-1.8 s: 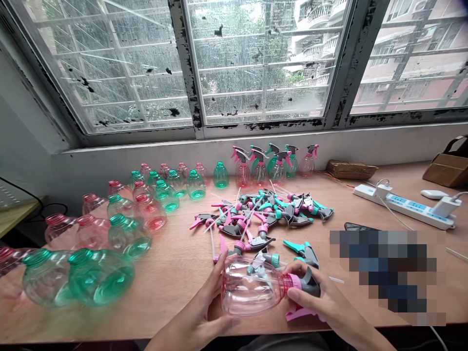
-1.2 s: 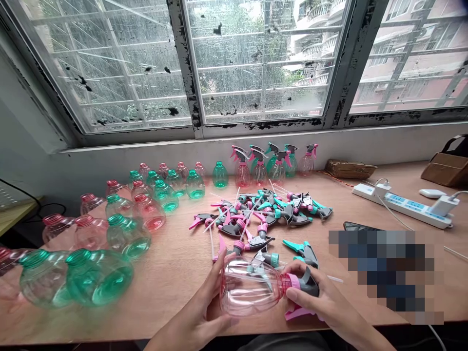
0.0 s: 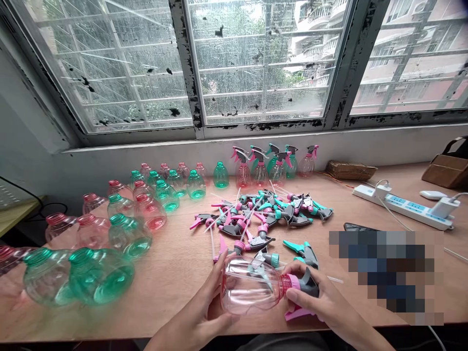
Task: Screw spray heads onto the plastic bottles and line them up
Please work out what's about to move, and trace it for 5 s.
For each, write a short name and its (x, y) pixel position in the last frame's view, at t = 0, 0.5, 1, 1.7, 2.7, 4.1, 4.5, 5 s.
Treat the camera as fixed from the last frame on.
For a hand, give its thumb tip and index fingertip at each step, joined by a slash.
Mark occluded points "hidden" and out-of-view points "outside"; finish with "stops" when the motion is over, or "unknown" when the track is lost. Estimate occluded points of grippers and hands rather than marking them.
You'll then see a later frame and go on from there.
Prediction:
left hand: (235, 314)/(227, 252) (236, 313)/(227, 250) (235, 311)/(226, 252) (236, 325)/(226, 252) (235, 312)/(229, 251) (235, 318)/(228, 254) stops

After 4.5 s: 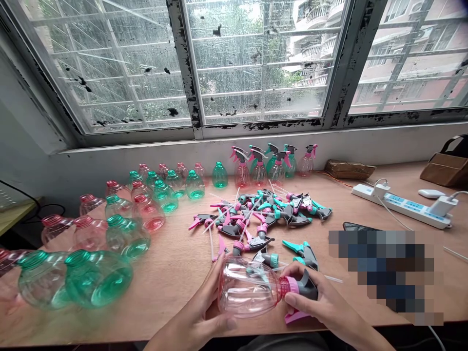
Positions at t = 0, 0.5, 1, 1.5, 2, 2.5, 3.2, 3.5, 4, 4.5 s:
clear pink plastic bottle: (249, 288) (249, 289) (249, 289) (251, 286) (251, 285) (251, 285) (250, 301) (254, 300) (257, 292) (255, 298)
pink and grey spray head: (303, 292) (303, 292) (304, 291) (305, 289) (305, 290) (305, 290) (310, 305) (308, 313) stops
left hand: (234, 319)/(225, 253) (235, 321)/(228, 254) (235, 320)/(228, 254) (235, 318)/(225, 254) (231, 315)/(225, 254) (232, 315)/(224, 254) outside/(222, 254) (226, 308)/(224, 269) (230, 324)/(229, 276) (238, 335)/(222, 266)
right hand: (286, 292)/(284, 285) (286, 293)/(284, 283) (288, 293)/(285, 285) (286, 287)/(285, 281) (286, 290)/(285, 283) (287, 286)/(286, 282) (289, 311)/(289, 299) (288, 293)/(289, 306) (291, 284)/(291, 299) (289, 297)/(288, 303)

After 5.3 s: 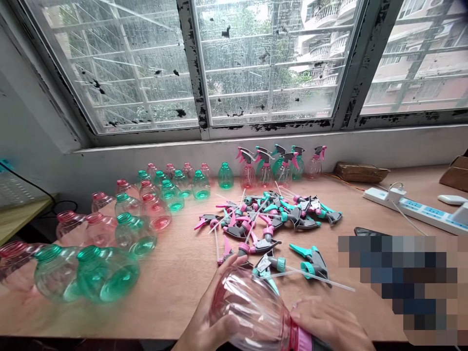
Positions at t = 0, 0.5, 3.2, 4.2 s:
clear pink plastic bottle: (250, 310) (249, 299) (305, 174) (305, 174)
pink and grey spray head: (315, 317) (311, 315) (309, 156) (309, 156)
clear pink plastic bottle: (157, 214) (157, 214) (156, 211) (217, 278)
left hand: (229, 323)/(237, 258) (235, 309)/(232, 260) (169, 199)/(164, 193) (225, 301)/(210, 250)

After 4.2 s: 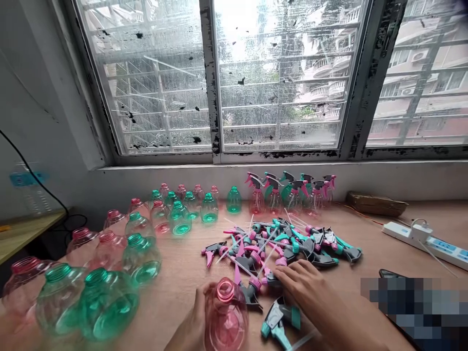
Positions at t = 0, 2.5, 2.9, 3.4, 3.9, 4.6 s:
clear pink plastic bottle: (227, 318) (260, 331) (271, 331) (271, 330) (272, 336) (273, 334)
pink and grey spray head: (274, 278) (339, 336) (346, 340) (347, 335) (349, 341) (347, 335)
left hand: outside/(219, 282) outside/(233, 284) outside/(237, 276) outside/(235, 280) stops
right hand: (287, 278)/(272, 273) (308, 348)/(298, 332) (312, 349)/(306, 337) (316, 343)/(312, 345) (314, 346)/outside (312, 344)/outside

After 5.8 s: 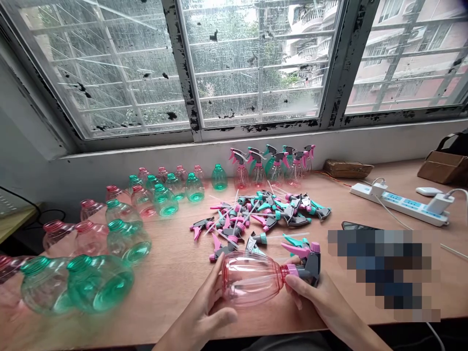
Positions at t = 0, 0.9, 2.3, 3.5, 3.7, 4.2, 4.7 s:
left hand: (235, 308)/(225, 252) (236, 319)/(217, 248) (236, 321)/(224, 255) (235, 313)/(218, 250) (233, 317)/(222, 254) (230, 310)/(226, 255) (233, 313)/(224, 254)

